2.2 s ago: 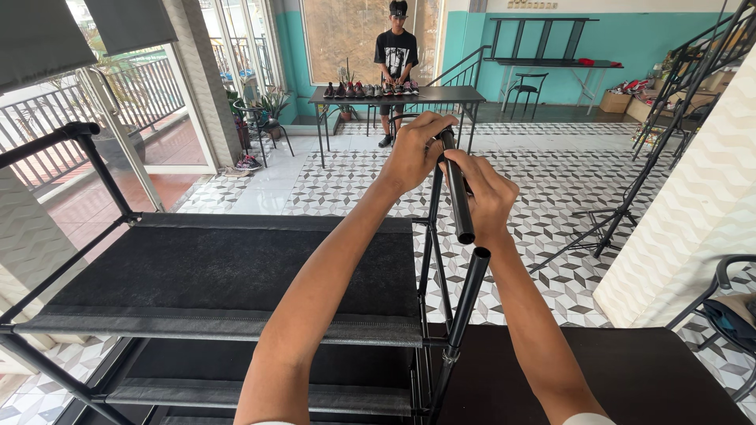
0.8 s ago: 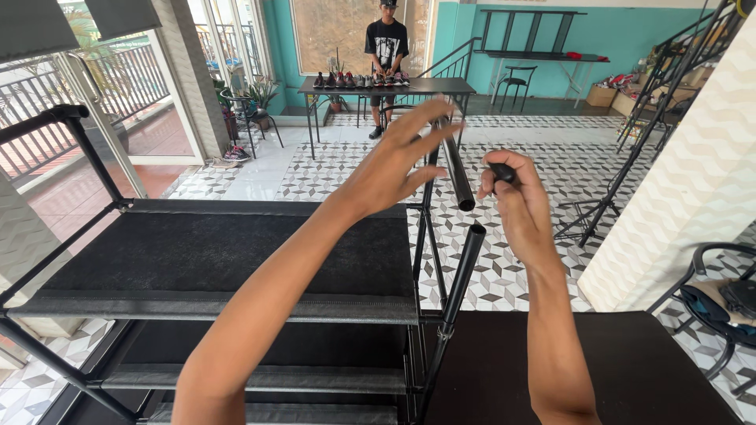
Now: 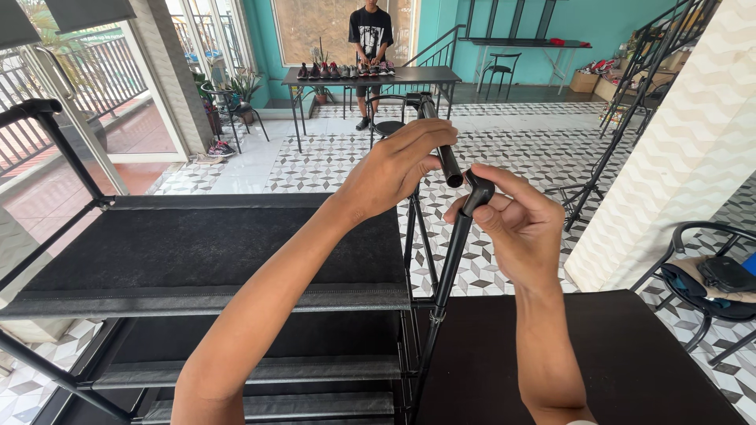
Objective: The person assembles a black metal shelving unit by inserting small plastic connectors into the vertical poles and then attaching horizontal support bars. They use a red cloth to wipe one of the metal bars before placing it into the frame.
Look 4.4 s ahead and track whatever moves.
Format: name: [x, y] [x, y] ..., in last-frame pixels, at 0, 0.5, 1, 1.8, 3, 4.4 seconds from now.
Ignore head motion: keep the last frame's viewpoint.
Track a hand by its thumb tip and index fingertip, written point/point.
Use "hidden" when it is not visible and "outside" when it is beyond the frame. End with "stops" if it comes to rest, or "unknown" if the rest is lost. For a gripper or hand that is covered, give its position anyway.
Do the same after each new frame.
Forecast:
short black metal tube: [442, 144] [442, 142] [455, 137] [458, 139] [452, 142] [449, 157]
black plastic elbow connector: [481, 189] [472, 193] [480, 198] [486, 195] [483, 198] [475, 217]
left hand: [441, 163]/[453, 135] [443, 157]/[452, 129] [452, 148]/[466, 124] [454, 151]/[469, 127] [437, 139]/[433, 78] [428, 119]/[440, 91]
right hand: [476, 210]/[477, 170] [473, 210]/[467, 175] [479, 217]/[477, 180] [489, 214]/[487, 180] [481, 215]/[485, 170] [473, 229]/[478, 204]

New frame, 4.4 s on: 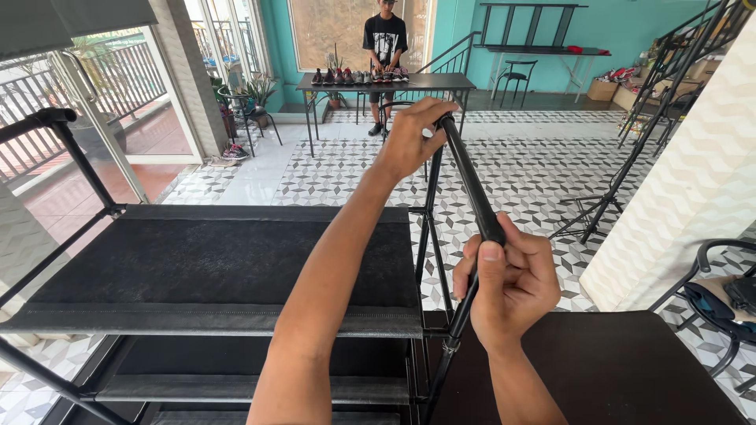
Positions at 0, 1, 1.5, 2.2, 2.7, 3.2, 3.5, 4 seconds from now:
short black metal tube: [467, 172] [469, 170] [470, 162] [472, 161] [473, 164] [462, 156] [455, 163] [451, 155]
black plastic elbow connector: [493, 234] [497, 226] [498, 214] [501, 209] [501, 214] [488, 213] [475, 213] [468, 205]
left hand: [444, 133]/[457, 105] [444, 134]/[454, 101] [445, 131]/[453, 98] [445, 130]/[453, 99] [447, 130]/[456, 99] [434, 128]/[439, 91] [433, 131]/[441, 99] [418, 135]/[423, 81]
right hand: [491, 246]/[496, 222] [491, 241]/[504, 203] [492, 238]/[495, 223] [501, 231]/[489, 226] [501, 236]/[493, 238] [490, 244]/[483, 218] [470, 241]/[469, 216] [463, 241]/[467, 208]

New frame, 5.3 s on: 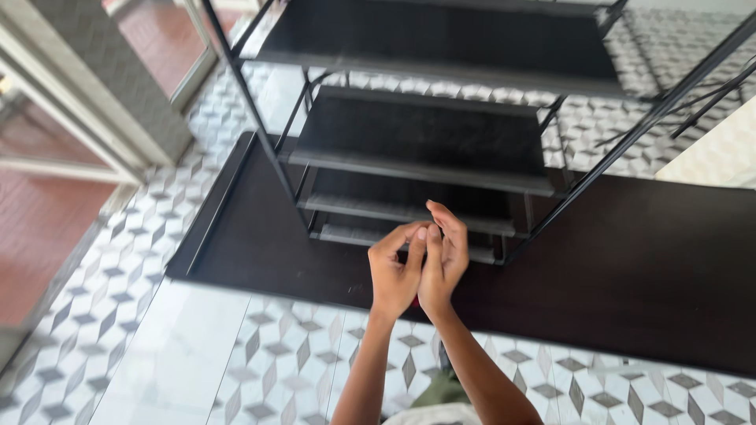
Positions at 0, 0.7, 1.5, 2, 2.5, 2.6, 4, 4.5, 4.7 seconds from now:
long black metal rod: [221, 203] [221, 203] [221, 203] [221, 203] [227, 179] [227, 177] [280, 237] [379, 243] [416, 247]
left hand: [424, 231]/[430, 223] [293, 275]/[295, 265] [250, 260]/[246, 254] [227, 250]/[215, 230] [217, 245]/[210, 236] [217, 244]/[210, 236] [277, 321]/[272, 329] [340, 324]/[336, 319] [366, 326]/[364, 322]
right hand: [434, 228]/[432, 212] [301, 266]/[298, 261] [261, 260]/[268, 260] [267, 262]/[272, 260] [272, 261]/[273, 258] [279, 259]/[280, 256] [394, 278]/[390, 281] [404, 274]/[385, 262] [420, 281]/[395, 263]

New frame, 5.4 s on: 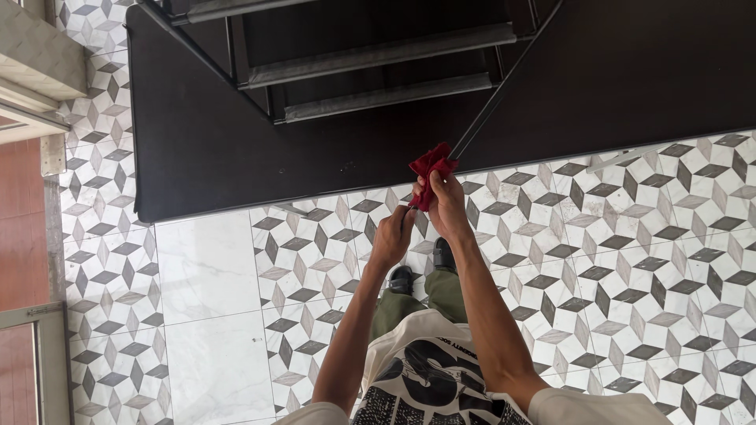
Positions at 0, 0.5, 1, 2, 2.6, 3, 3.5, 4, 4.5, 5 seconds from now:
long black metal rod: [456, 153] [471, 167] [481, 145] [469, 159] [449, 192] [451, 184] [447, 184] [417, 203] [441, 184] [429, 202]
red cloth: [432, 168] [508, 131] [458, 160] [464, 158] [506, 160] [487, 157] [471, 164] [526, 144] [465, 163] [522, 156]
left hand: [413, 213]/[411, 216] [408, 222]/[404, 220] [431, 200]/[422, 191] [417, 201]/[406, 203] [395, 223]/[382, 226] [398, 221]/[387, 231] [398, 220]/[391, 220] [359, 238]/[351, 237] [395, 214]/[386, 214] [379, 230]/[372, 227]
right hand: [436, 170]/[428, 166] [532, 121]/[504, 131] [476, 151]/[451, 161] [495, 138]/[467, 157] [541, 135]/[511, 164] [518, 136]/[489, 161] [498, 134]/[473, 159] [565, 117]/[531, 143] [491, 141]/[465, 171] [554, 134]/[526, 157]

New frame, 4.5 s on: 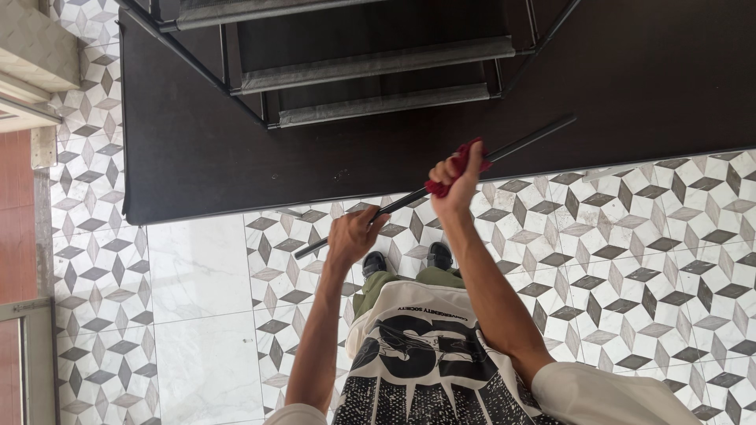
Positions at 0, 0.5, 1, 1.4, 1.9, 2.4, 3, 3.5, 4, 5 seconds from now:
long black metal rod: [435, 187] [422, 205] [436, 188] [442, 186] [434, 205] [462, 186] [446, 200] [464, 181] [423, 208] [469, 182]
red cloth: [458, 166] [515, 161] [483, 163] [471, 168] [540, 157] [501, 159] [554, 144] [466, 171] [544, 161] [468, 175]
left hand: [388, 216]/[379, 215] [372, 232]/[365, 228] [389, 212]/[381, 207] [396, 212]/[387, 204] [383, 230]/[378, 225] [403, 225]/[393, 228] [390, 230]/[375, 240] [410, 219]/[394, 224] [365, 232]/[352, 232] [412, 216]/[399, 219]
right hand: [485, 145]/[459, 174] [548, 139]/[520, 162] [514, 144]/[484, 167] [497, 144]/[476, 156] [578, 147]/[545, 142] [537, 137]/[503, 151] [598, 130]/[553, 141] [490, 143]/[468, 168] [579, 141]/[549, 165] [493, 155]/[467, 169]

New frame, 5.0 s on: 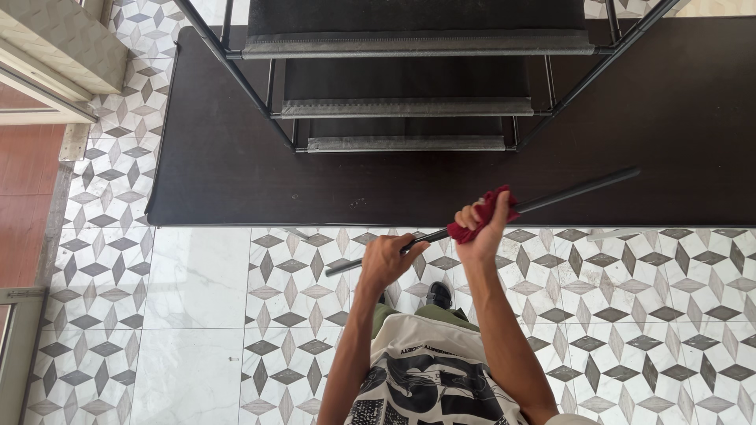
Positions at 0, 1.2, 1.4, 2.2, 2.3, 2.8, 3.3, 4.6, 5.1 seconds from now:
long black metal rod: [484, 220] [476, 220] [448, 234] [456, 226] [442, 231] [442, 237] [485, 216] [473, 224] [455, 235]
red cloth: [484, 213] [491, 207] [545, 191] [497, 204] [521, 196] [558, 197] [476, 214] [494, 211] [550, 196]
left hand: [427, 245]/[413, 247] [420, 249]/[404, 256] [396, 259]/[380, 266] [407, 252]/[390, 254] [394, 255]/[376, 259] [392, 259]/[376, 262] [429, 246]/[411, 249] [417, 252]/[403, 255] [404, 259]/[391, 261]
right hand: [510, 196]/[484, 207] [515, 183]/[493, 205] [582, 169]/[550, 193] [520, 178]/[501, 196] [548, 169]/[526, 188] [586, 179]/[559, 201] [495, 192]/[478, 220] [520, 188]/[495, 211] [586, 182]/[552, 197]

